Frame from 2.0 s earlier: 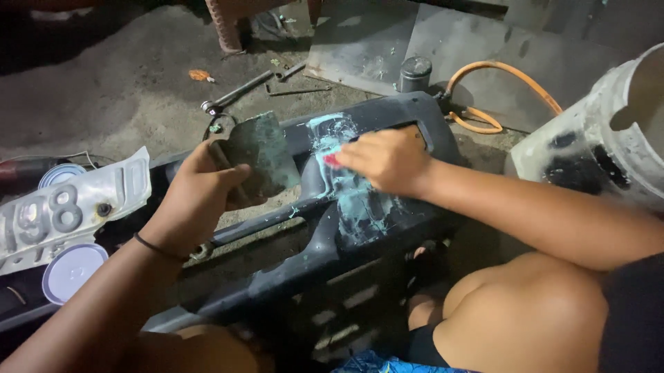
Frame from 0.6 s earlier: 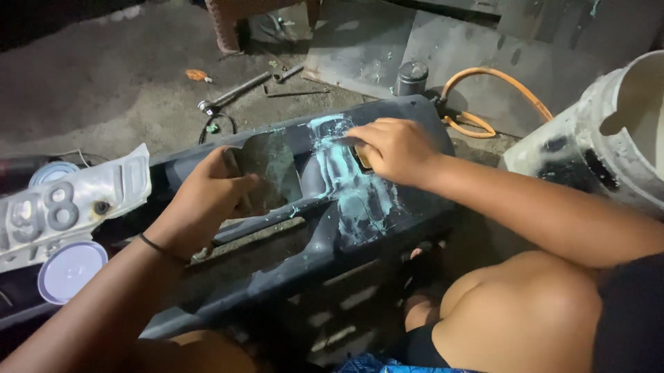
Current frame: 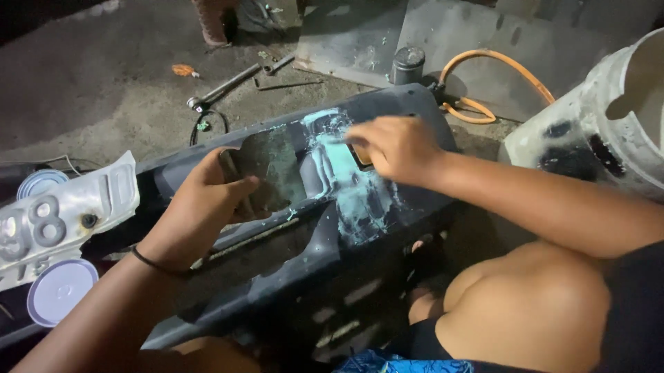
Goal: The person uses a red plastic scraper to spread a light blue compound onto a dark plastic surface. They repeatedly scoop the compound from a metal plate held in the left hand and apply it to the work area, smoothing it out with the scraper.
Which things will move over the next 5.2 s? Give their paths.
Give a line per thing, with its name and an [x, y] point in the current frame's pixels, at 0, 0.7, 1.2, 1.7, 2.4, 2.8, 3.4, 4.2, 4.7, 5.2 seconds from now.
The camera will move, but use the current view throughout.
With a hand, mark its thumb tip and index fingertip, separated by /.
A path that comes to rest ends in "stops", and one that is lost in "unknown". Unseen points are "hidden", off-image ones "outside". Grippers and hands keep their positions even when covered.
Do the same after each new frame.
red plastic scraper: [350, 142] [350, 185] [332, 170] [321, 135] [326, 159] [343, 198] [345, 196] [344, 195] [354, 135] [352, 153]
metal putty plate: [266, 171] [267, 170] [264, 168] [265, 165] [267, 164] [269, 165] [266, 164] [269, 182] [291, 146] [256, 126]
left hand: [260, 176]/[256, 151] [255, 175]/[246, 150] [260, 173]/[257, 150] [258, 170]/[251, 145] [260, 170]/[256, 145] [263, 170]/[260, 143] [256, 171]/[253, 144] [262, 185]/[254, 160] [279, 158]/[274, 141] [246, 150]/[237, 112]
right hand: [368, 141]/[347, 135] [368, 187]/[349, 184] [355, 166]/[336, 167] [345, 124]/[324, 130] [342, 148]/[327, 156] [370, 194]/[349, 194] [368, 200]/[351, 195] [370, 183]/[348, 186] [364, 152]/[358, 121] [378, 149]/[357, 149]

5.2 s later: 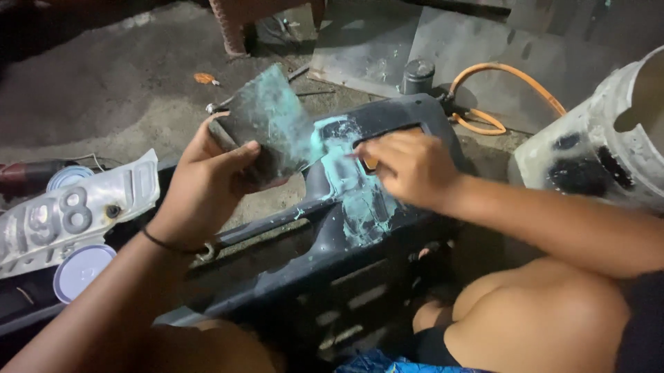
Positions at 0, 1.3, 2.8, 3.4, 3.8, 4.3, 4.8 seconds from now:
red plastic scraper: [356, 155] [341, 142] [357, 111] [321, 146] [370, 124] [369, 118] [359, 127]
metal putty plate: [266, 126] [275, 169] [276, 168] [280, 216] [279, 213] [285, 148] [291, 143]
left hand: [255, 149]/[249, 113] [269, 175]/[270, 158] [265, 173]/[268, 155] [267, 219]/[278, 210] [261, 217]/[273, 201] [273, 157]/[267, 150] [279, 152]/[272, 148]
right hand: [381, 153]/[360, 152] [365, 135]/[343, 138] [362, 102]/[360, 85] [348, 144]/[324, 140] [370, 124]/[372, 99] [378, 125]/[389, 115] [371, 135]/[381, 129]

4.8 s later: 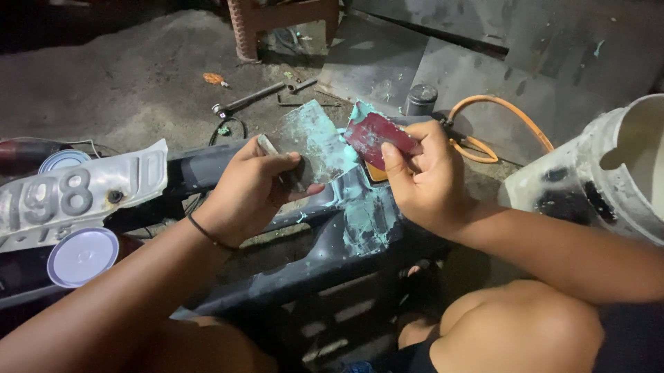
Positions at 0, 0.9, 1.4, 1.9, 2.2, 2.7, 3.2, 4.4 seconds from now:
red plastic scraper: [378, 139] [372, 148] [334, 147] [341, 188] [393, 136] [355, 167] [366, 177] [382, 140]
metal putty plate: [308, 148] [288, 118] [296, 159] [281, 144] [270, 152] [281, 155] [284, 141] [297, 153]
left hand: [296, 155]/[290, 151] [274, 138]/[265, 114] [288, 166]/[285, 146] [270, 152]/[263, 132] [260, 161]/[253, 151] [270, 173]/[261, 156] [272, 163]/[262, 139] [284, 169]/[276, 147]
right hand: [388, 147]/[398, 143] [391, 151]/[379, 132] [373, 141]/[342, 143] [362, 178]/[343, 188] [403, 136]/[404, 118] [364, 175]/[367, 173] [372, 190]/[367, 176] [397, 146]/[395, 126]

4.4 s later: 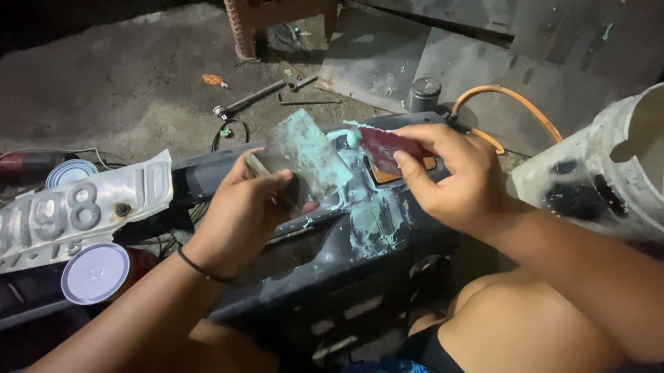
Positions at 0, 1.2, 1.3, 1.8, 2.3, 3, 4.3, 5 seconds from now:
red plastic scraper: [386, 148] [349, 161] [345, 171] [380, 152] [378, 170] [349, 170] [369, 164] [359, 203]
metal putty plate: [300, 161] [315, 181] [308, 177] [299, 162] [277, 138] [304, 171] [290, 163] [284, 153]
left hand: [287, 178]/[279, 156] [308, 191]/[301, 168] [300, 191]/[290, 166] [287, 176]/[274, 158] [264, 163]/[256, 139] [298, 181]/[292, 158] [283, 170]/[279, 145] [277, 161]/[275, 144]
right hand: [402, 154]/[399, 133] [408, 155]/[360, 154] [406, 165]/[355, 164] [393, 159]/[389, 135] [378, 180]/[372, 172] [405, 168]/[353, 168] [389, 163]/[368, 160] [372, 198]/[373, 205]

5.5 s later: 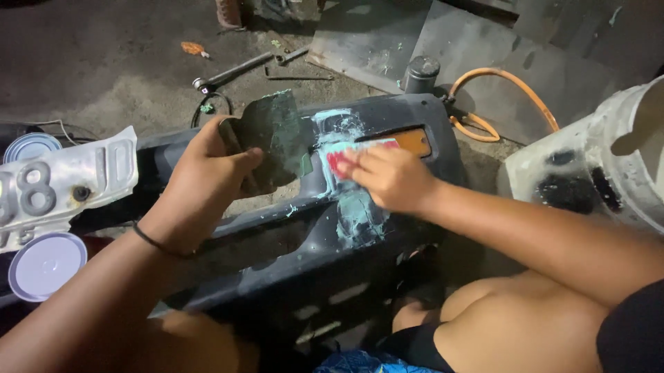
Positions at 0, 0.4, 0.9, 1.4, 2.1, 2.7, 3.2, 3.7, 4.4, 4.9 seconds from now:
red plastic scraper: [347, 162] [358, 155] [336, 142] [352, 195] [356, 169] [342, 172] [383, 149] [357, 146] [341, 135] [331, 170]
metal putty plate: [267, 142] [270, 140] [262, 138] [266, 135] [272, 141] [281, 156] [277, 136] [282, 131] [265, 134] [257, 128]
left hand: [259, 148]/[258, 131] [260, 149]/[259, 132] [252, 147]/[252, 126] [256, 147]/[254, 124] [263, 151]/[260, 132] [272, 163]/[271, 141] [265, 142]/[259, 126] [266, 147]/[260, 137] [257, 148]/[242, 138] [249, 141]/[242, 125]
right hand: [344, 173]/[344, 170] [385, 153]/[355, 157] [367, 136]/[343, 144] [380, 192]/[355, 194] [384, 169]/[357, 172] [360, 173]/[346, 174] [391, 152]/[389, 133] [368, 156]/[370, 138] [375, 137]/[343, 131] [338, 166]/[341, 170]

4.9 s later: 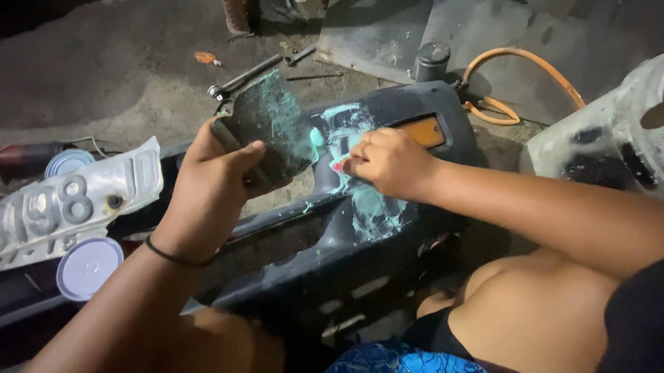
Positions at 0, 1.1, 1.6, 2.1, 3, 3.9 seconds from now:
red plastic scraper: [341, 166] [359, 166] [392, 118] [362, 152] [368, 152] [367, 178]
metal putty plate: [266, 130] [274, 131] [292, 136] [290, 127] [313, 168] [277, 138]
left hand: [259, 143]/[251, 128] [267, 145]/[256, 133] [282, 153]/[265, 144] [280, 153]/[259, 148] [310, 174]/[305, 150] [270, 149]/[265, 121]
right hand: [348, 161]/[352, 165] [381, 161]/[369, 166] [402, 118]/[413, 114] [374, 160]/[380, 153] [384, 138]/[364, 130] [370, 193]/[366, 189]

